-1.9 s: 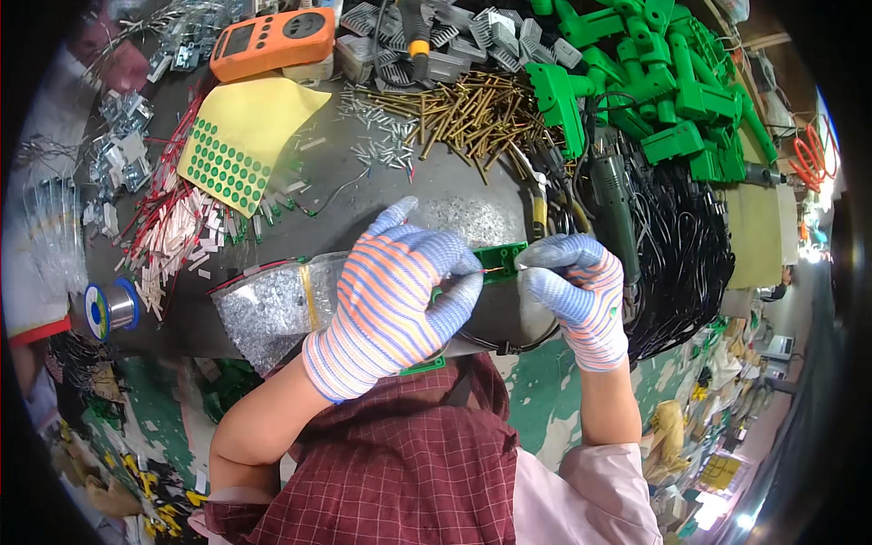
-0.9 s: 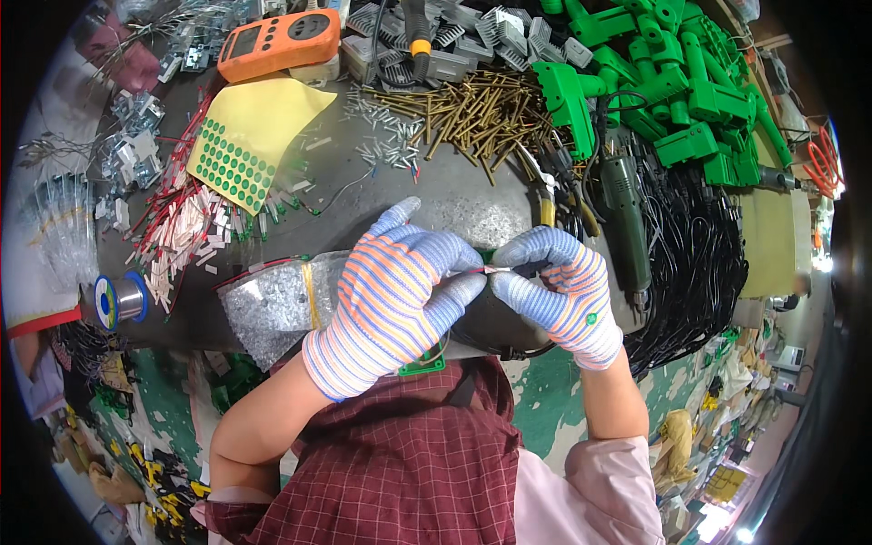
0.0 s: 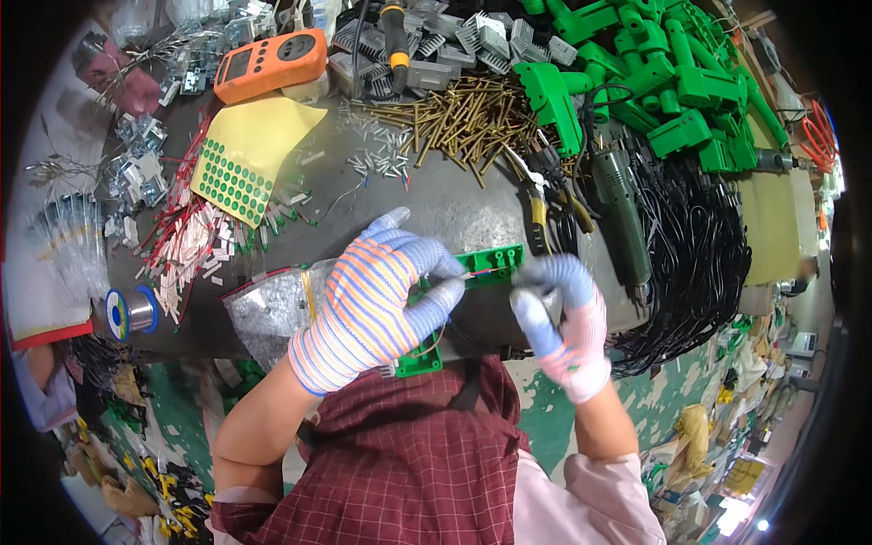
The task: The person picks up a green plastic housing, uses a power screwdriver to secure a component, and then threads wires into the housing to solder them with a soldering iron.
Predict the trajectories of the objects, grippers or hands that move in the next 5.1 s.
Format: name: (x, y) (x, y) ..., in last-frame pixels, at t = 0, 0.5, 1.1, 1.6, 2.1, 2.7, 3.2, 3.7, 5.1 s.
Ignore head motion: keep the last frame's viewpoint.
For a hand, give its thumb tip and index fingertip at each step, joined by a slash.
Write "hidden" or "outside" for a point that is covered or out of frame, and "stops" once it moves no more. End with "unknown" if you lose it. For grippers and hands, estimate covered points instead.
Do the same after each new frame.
black and orange soldering iron: (395, 34) (395, 34) (395, 34) (395, 34) (479, 11) (558, 177) (551, 175) (552, 177) (585, 183)
yellow sheet of green stickers: (251, 154) (251, 154) (251, 154) (253, 154) (291, 174) (311, 181) stops
small white insulating sleeve: (480, 272) (390, 238) stops
thin strand of solder wire: hidden hidden (245, 251) (235, 258) (223, 267) (378, 216) (383, 214) (388, 213) (377, 210)
left hand: (452, 286)/(450, 281) (450, 282)/(452, 274) (250, 274)/(244, 254) (340, 209)/(332, 201) (347, 252)/(338, 241) (363, 236)/(350, 228) (367, 232)/(353, 218) (367, 224)/(358, 215) (353, 225)/(344, 221)
right hand: (504, 304)/(517, 285) (547, 293)/(554, 275) (560, 291)/(578, 261) (539, 196)/(540, 156) (461, 36)/(467, 7) (589, 162)/(581, 154) (579, 160)/(571, 155) (580, 160)/(575, 157) (626, 169)/(611, 166)

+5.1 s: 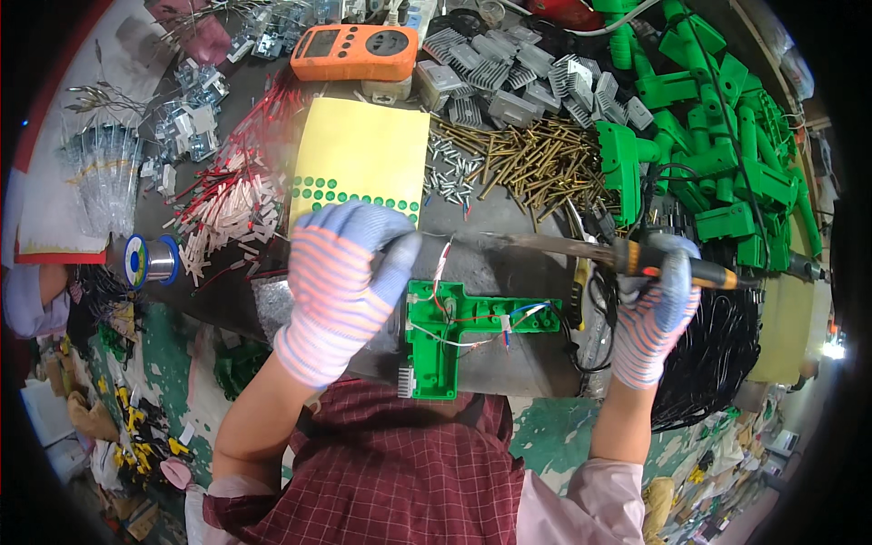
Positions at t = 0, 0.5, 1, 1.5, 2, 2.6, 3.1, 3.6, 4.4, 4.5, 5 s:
black and orange soldering iron: (634, 259) (658, 340) (660, 353) (662, 363) (689, 386) (638, 400) (637, 400) (635, 411) (567, 66) (538, 55) (502, 67)
thin strand of solder wire: (432, 234) (478, 340) (497, 353) (505, 361) (445, 360) (477, 339) (486, 337) (481, 344) (425, 349) (443, 349) hidden
left hand: (404, 242)/(397, 237) (459, 357)/(453, 350) (477, 359)/(472, 356) (485, 366)/(481, 360) (437, 372)/(426, 364) (461, 356)/(452, 347) (464, 353)/(459, 349) (458, 358)/(454, 351) (403, 340)/(402, 322) (413, 351)/(413, 333) (473, 368)/(467, 335)
right hand: (674, 254)/(659, 245) (711, 338)/(700, 322) (709, 350)/(701, 335) (714, 365)/(707, 346) (742, 403)/(732, 372) (675, 424)/(693, 377) (670, 430)/(694, 379) (668, 444)/(690, 394) (534, 78)/(551, 42) (528, 66)/(524, 27) (543, 360)/(548, 349)

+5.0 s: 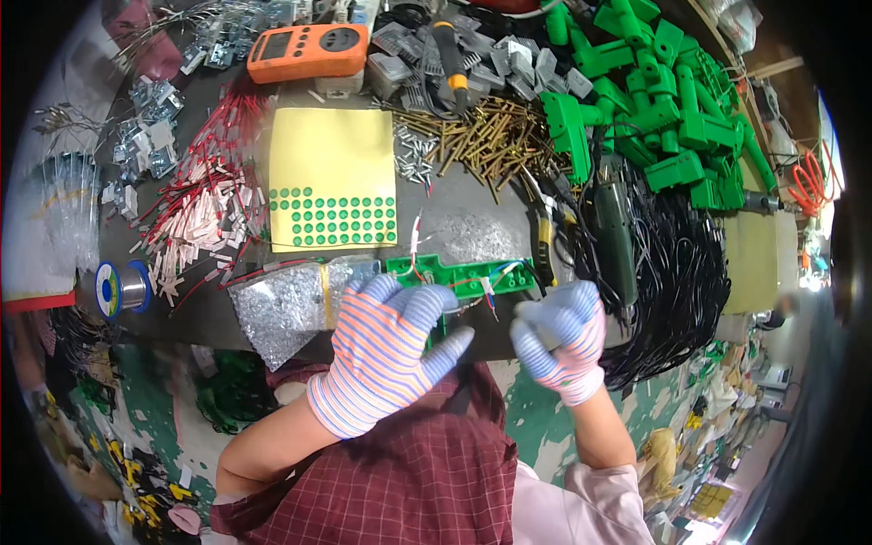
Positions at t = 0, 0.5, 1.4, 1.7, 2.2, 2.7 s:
left hand: (460, 336)/(449, 302) (443, 318)/(439, 307) (444, 319)/(441, 308) (442, 319)/(441, 309) (440, 314)/(439, 294) (397, 327)/(388, 305)
right hand: (525, 317)/(529, 304) (509, 280)/(509, 259) (485, 301)/(481, 296) (477, 306)/(477, 294) (475, 305)/(485, 292) (569, 176)/(563, 175)

